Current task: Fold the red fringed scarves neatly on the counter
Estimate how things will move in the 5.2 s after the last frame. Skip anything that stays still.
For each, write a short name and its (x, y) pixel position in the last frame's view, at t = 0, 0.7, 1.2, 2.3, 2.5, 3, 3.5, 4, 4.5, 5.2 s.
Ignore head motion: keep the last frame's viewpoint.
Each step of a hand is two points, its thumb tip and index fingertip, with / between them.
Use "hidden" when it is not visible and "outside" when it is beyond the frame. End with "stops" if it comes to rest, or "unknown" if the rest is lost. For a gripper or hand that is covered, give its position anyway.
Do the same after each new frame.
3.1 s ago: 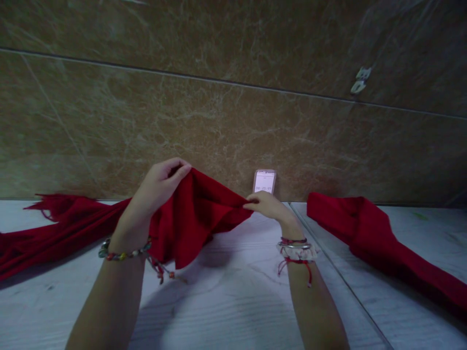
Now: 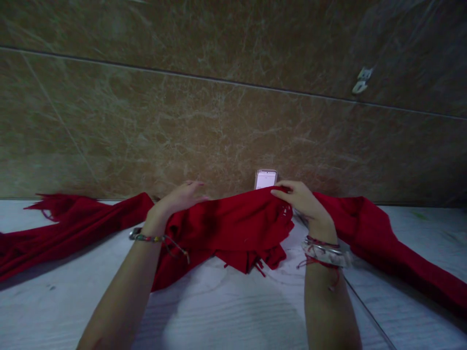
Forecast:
red fringed scarf: (221, 228) (221, 234) (219, 236) (214, 234) (214, 233) (211, 235) (211, 234) (215, 236) (222, 227) (218, 234)
left hand: (205, 200)/(205, 191) (220, 231)/(225, 209) (223, 244)/(236, 212) (229, 229)/(235, 229) (225, 231)/(230, 229) (226, 230)/(229, 226) (228, 232)/(233, 230) (223, 216)/(226, 215) (167, 181)/(163, 176) (208, 239)/(204, 213)
right hand: (270, 192)/(269, 195) (260, 204)/(257, 198) unknown

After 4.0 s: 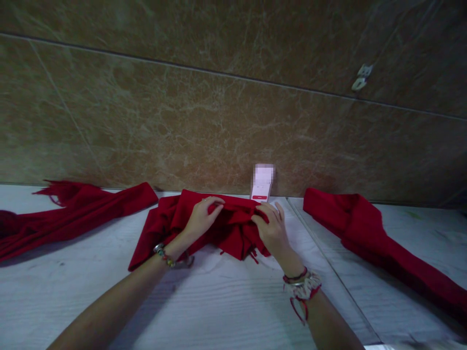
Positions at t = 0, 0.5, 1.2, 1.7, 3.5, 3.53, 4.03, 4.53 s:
red fringed scarf: (212, 224) (219, 214) (215, 222) (219, 221) (218, 232) (218, 232) (222, 226) (225, 228)
left hand: (220, 205)/(223, 205) (167, 169)/(164, 165) (205, 226)/(203, 203) (212, 220)/(213, 190) unknown
right hand: (257, 218)/(250, 220) (317, 204)/(312, 204) (254, 230)/(249, 225) (273, 206)/(270, 206) (255, 235)/(250, 227) (250, 244)/(245, 233) (244, 239)/(242, 244) (259, 218)/(253, 219)

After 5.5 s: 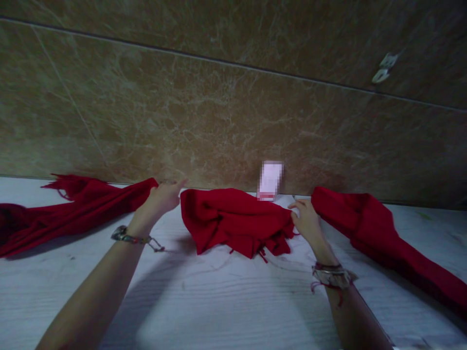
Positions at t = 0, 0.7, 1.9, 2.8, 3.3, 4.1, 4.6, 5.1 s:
red fringed scarf: (235, 220) (237, 222) (238, 224) (245, 222) (249, 209) (240, 231) (245, 217) (242, 233)
left hand: (175, 192)/(187, 179) (202, 230)/(211, 232) unknown
right hand: (298, 209)/(291, 206) (257, 229)/(254, 231) (252, 234)/(244, 232) (286, 221)/(269, 216) (313, 200)/(312, 199) (253, 249)/(248, 237) (303, 203)/(298, 205) (274, 215)/(268, 208)

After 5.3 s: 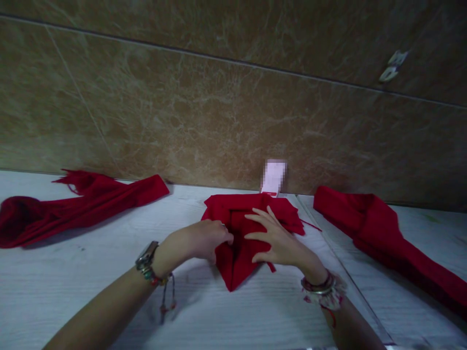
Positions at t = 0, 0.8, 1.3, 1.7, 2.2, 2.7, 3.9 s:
red fringed scarf: (242, 231) (253, 211) (246, 226) (246, 224) (257, 213) (248, 235) (255, 233)
left hand: (214, 254)/(229, 246) (199, 176)/(200, 175) (210, 208)/(220, 205) (229, 236)/(232, 239) (209, 190)/(210, 192) (195, 200)/(202, 192) (203, 186)/(207, 179)
right hand: (252, 258)/(246, 240) (305, 206)/(297, 206) (292, 214)/(276, 208) (264, 251)/(255, 238) (303, 204)/(300, 207) (287, 209)/(279, 208) (294, 207)/(290, 206)

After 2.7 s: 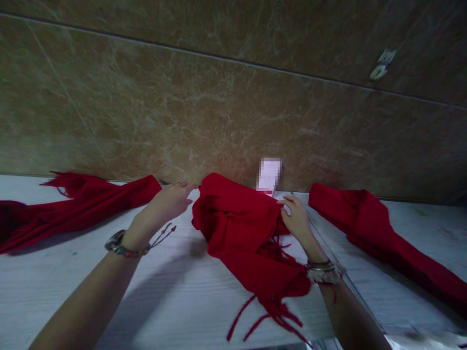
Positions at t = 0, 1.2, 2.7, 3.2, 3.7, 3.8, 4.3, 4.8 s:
red fringed scarf: (244, 233) (251, 231) (249, 221) (247, 221) (243, 218) (243, 218) (243, 217) (248, 213)
left hand: (191, 200)/(198, 191) (199, 185)/(202, 178) (194, 177)/(199, 175) (217, 205)/(221, 196) (216, 263)/(224, 226) (221, 246)/(226, 228) (207, 198)/(212, 186) (211, 191)/(216, 188)
right hand: (282, 206)/(275, 205) (289, 205)/(286, 204) (314, 196)/(307, 196) (292, 203)/(282, 199) (265, 233)/(261, 230) (269, 224)/(267, 226) (272, 211)/(268, 208) (287, 205)/(279, 206)

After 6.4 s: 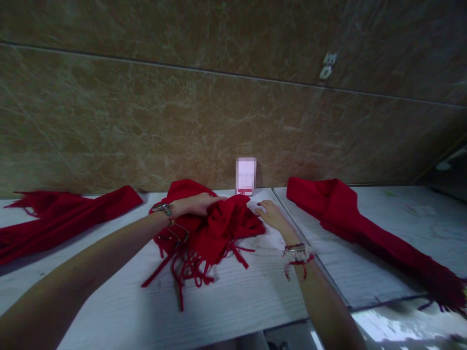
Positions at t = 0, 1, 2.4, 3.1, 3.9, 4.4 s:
red fringed scarf: (208, 226) (167, 236) (178, 237) (180, 247) (186, 249) (185, 242)
left hand: (208, 213)/(227, 200) (161, 209)/(162, 188) unknown
right hand: (258, 213)/(257, 207) (223, 228)/(217, 216) (263, 217)/(266, 220) (266, 229)/(260, 234) (251, 225)/(247, 218) (266, 205)/(262, 204)

